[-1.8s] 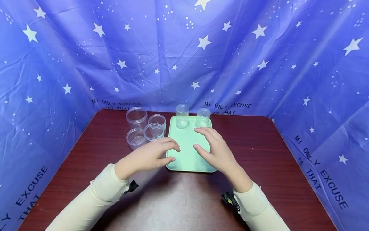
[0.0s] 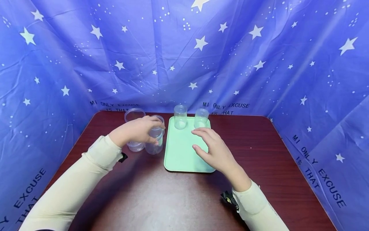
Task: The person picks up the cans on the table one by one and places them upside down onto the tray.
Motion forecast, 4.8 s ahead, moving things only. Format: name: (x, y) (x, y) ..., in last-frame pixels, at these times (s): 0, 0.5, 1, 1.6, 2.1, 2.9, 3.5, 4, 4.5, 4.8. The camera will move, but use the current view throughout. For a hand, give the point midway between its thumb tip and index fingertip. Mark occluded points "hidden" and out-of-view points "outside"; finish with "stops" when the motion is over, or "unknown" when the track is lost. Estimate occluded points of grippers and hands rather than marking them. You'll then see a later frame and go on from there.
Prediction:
tall clear plastic jar: (153, 140) (154, 140) (154, 140) (154, 140) (155, 137) (155, 138) (161, 139) (166, 138) (169, 138) (170, 137)
left hand: (166, 137) (163, 138) (163, 138) (162, 138) (161, 134) (158, 136) (162, 137) (163, 136) stops

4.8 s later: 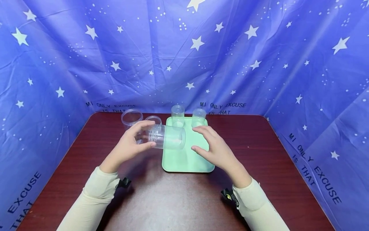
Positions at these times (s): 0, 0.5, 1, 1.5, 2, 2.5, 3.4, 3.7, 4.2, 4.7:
tall clear plastic jar: (168, 137) (172, 138) (174, 139) (176, 140) (177, 139) (178, 140) (184, 134) (187, 131) (192, 127) (197, 123)
left hand: (159, 134) (162, 135) (164, 136) (165, 136) (166, 137) (167, 138) (167, 138) (168, 139) (169, 142) (171, 144)
right hand: (197, 139) (196, 141) (194, 142) (195, 142) (197, 142) (197, 142) (203, 135) (205, 132) (209, 126) (211, 121)

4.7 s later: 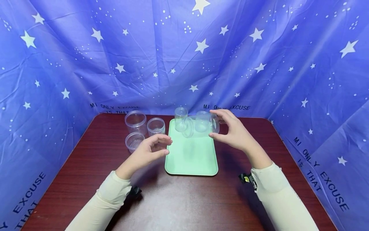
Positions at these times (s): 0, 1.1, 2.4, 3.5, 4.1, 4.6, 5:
tall clear plastic jar: (201, 126) (200, 124) (201, 130) (202, 133) stops
right hand: (215, 124) (208, 117) (204, 121) (204, 125) stops

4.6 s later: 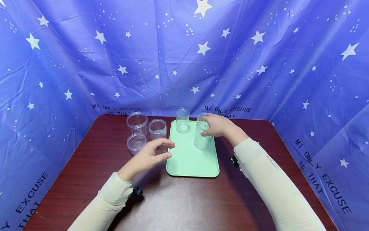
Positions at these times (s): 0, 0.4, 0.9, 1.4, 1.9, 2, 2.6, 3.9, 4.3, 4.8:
left hand: (177, 151) (177, 151) (177, 151) (177, 151) (177, 151) (177, 151) (176, 151) (179, 152) (177, 150) (170, 148)
right hand: (205, 127) (204, 128) (204, 127) (204, 126) (205, 122) (206, 121) (208, 122) (211, 137) stops

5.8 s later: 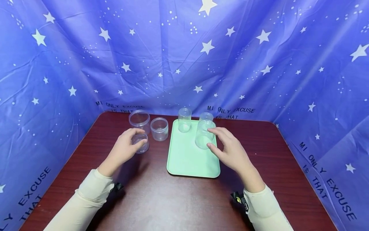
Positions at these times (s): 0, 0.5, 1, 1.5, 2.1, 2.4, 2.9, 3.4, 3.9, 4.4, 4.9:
short clear plastic jar: (140, 142) (140, 142) (140, 142) (140, 142) (140, 143) (140, 143) (140, 143) (140, 145) (143, 143) (151, 139) (159, 138)
left hand: (149, 137) (145, 136) (144, 137) (146, 138) (146, 138) (145, 138) (145, 138) (143, 140) (147, 138) (154, 135) (162, 135)

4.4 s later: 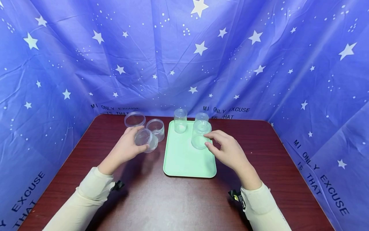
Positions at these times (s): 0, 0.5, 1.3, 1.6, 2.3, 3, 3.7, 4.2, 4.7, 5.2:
short clear plastic jar: (146, 141) (154, 140) (163, 139) (167, 140) (172, 141) (177, 142) (179, 142) (181, 144) (182, 145) (183, 147)
left hand: (150, 136) (157, 136) (165, 138) (169, 139) (172, 140) (175, 141) (176, 140) (178, 141) (179, 142) (181, 144)
right hand: (210, 141) (210, 140) (209, 141) (209, 141) (207, 142) (204, 142) (201, 143) (198, 147) stops

